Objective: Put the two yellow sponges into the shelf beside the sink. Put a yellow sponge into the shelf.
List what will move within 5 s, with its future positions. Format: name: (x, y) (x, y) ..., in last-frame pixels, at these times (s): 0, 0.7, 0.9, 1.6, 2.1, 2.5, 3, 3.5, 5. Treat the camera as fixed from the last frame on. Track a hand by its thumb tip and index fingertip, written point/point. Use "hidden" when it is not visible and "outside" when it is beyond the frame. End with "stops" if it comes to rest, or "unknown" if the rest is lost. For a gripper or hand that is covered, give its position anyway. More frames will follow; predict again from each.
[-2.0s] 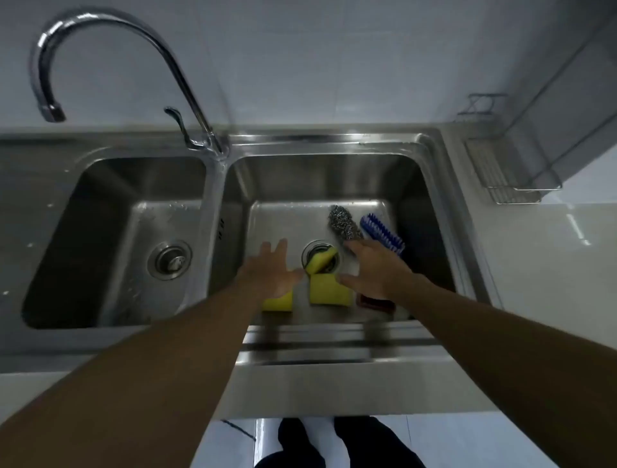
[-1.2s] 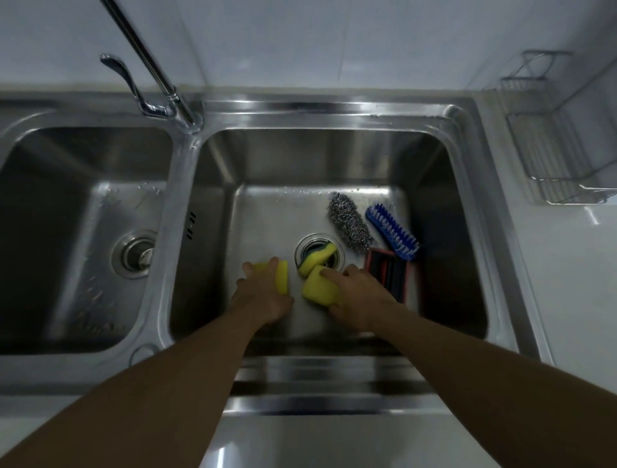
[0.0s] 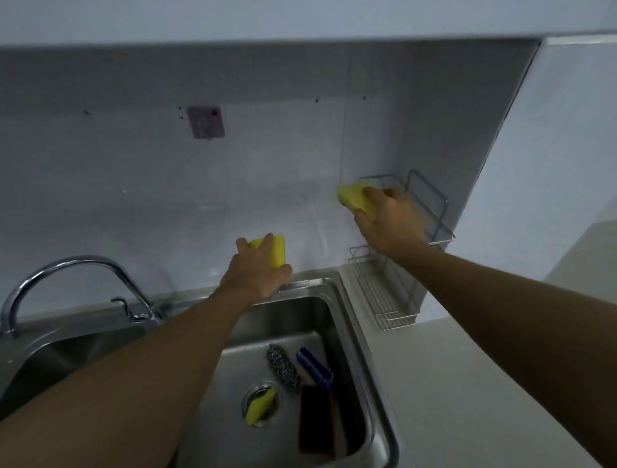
yellow sponge: (358, 198) (375, 190) (377, 186) (390, 204) stops
yellow sponge: (272, 251) (284, 228) (290, 220) (367, 188) (376, 175) (394, 187) stops
left hand: (289, 266)/(270, 233) (294, 237)/(276, 211) (304, 227)/(282, 204) (382, 189)/(356, 173) (391, 193)/(365, 169) (402, 203)/(384, 176) (386, 192)/(372, 167) (315, 240)/(301, 219) (251, 433)/(255, 400)
right hand: (357, 213)/(367, 192) (377, 197)/(386, 201) (377, 191)/(385, 203) (388, 221)/(399, 215) (387, 221)/(399, 217) (385, 220)/(399, 225) (386, 221)/(401, 208) (347, 251)/(360, 223) (331, 390)/(341, 362)

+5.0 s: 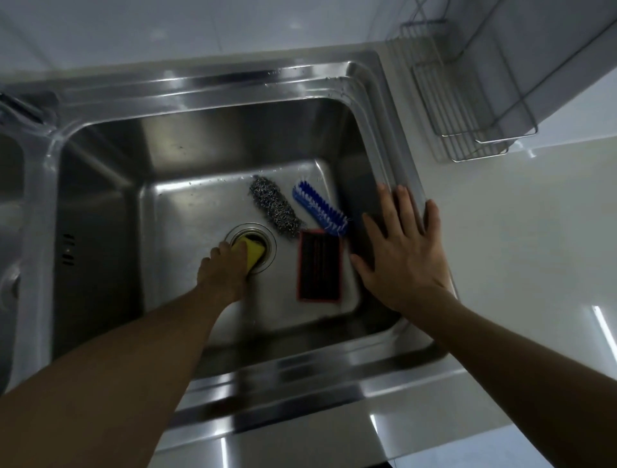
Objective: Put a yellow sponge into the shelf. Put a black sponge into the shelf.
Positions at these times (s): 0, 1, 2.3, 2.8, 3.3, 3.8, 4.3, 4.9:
yellow sponge: (250, 253) (255, 56) outside outside outside outside stops
left hand: (237, 284)/(239, 247) (271, 115)/(242, 72) outside outside outside outside (375, 81)/(335, 35) (336, 267)/(325, 236)
right hand: (353, 248)/(369, 209) (455, 120)/outside outside outside outside outside (475, 120)/(515, 20) (389, 247)/(406, 200)

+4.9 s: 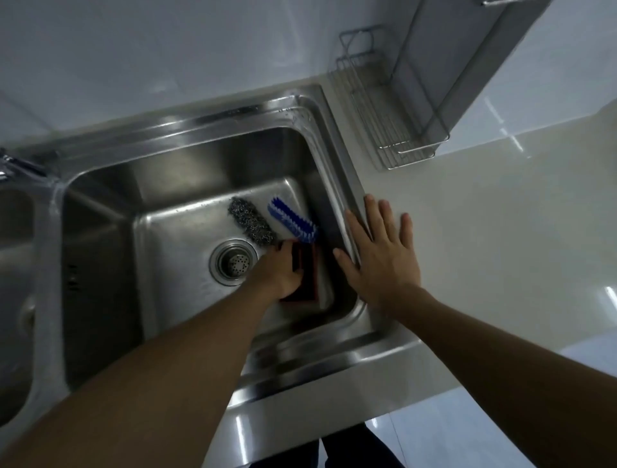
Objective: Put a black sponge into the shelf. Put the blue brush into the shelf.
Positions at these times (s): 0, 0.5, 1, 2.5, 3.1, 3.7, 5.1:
black and red scrub sponge: (301, 272) (296, 278) (273, 237) outside outside outside outside
left hand: (304, 270)/(294, 244) (302, 273)/(285, 244) (275, 225)/(259, 205) outside outside outside (308, 230)/(290, 207)
right hand: (338, 247)/(351, 206) (338, 245)/(351, 207) (347, 227)/(366, 175) outside outside outside (338, 225)/(358, 183)

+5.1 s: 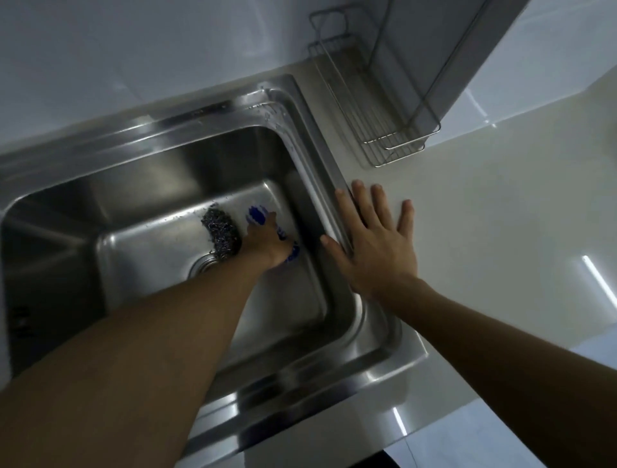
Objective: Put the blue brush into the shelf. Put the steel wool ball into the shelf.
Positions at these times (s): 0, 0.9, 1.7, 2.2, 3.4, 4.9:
blue brush: (271, 232) (251, 169) (362, 73) (358, 50) (347, 59) (347, 59)
steel wool ball: (222, 232) (222, 232) (222, 232) (222, 232) (222, 236) outside
left hand: (293, 237)/(272, 213) (268, 198)/(259, 182) (381, 53)/(365, 52) (368, 57)/(351, 55) (255, 262)/(242, 248) (396, 116)/(379, 72)
right hand: (326, 234)/(343, 185) (328, 230)/(343, 185) (374, 206)/(381, 171) (374, 207)/(381, 170) (323, 229)/(345, 180) (381, 219)/(397, 181)

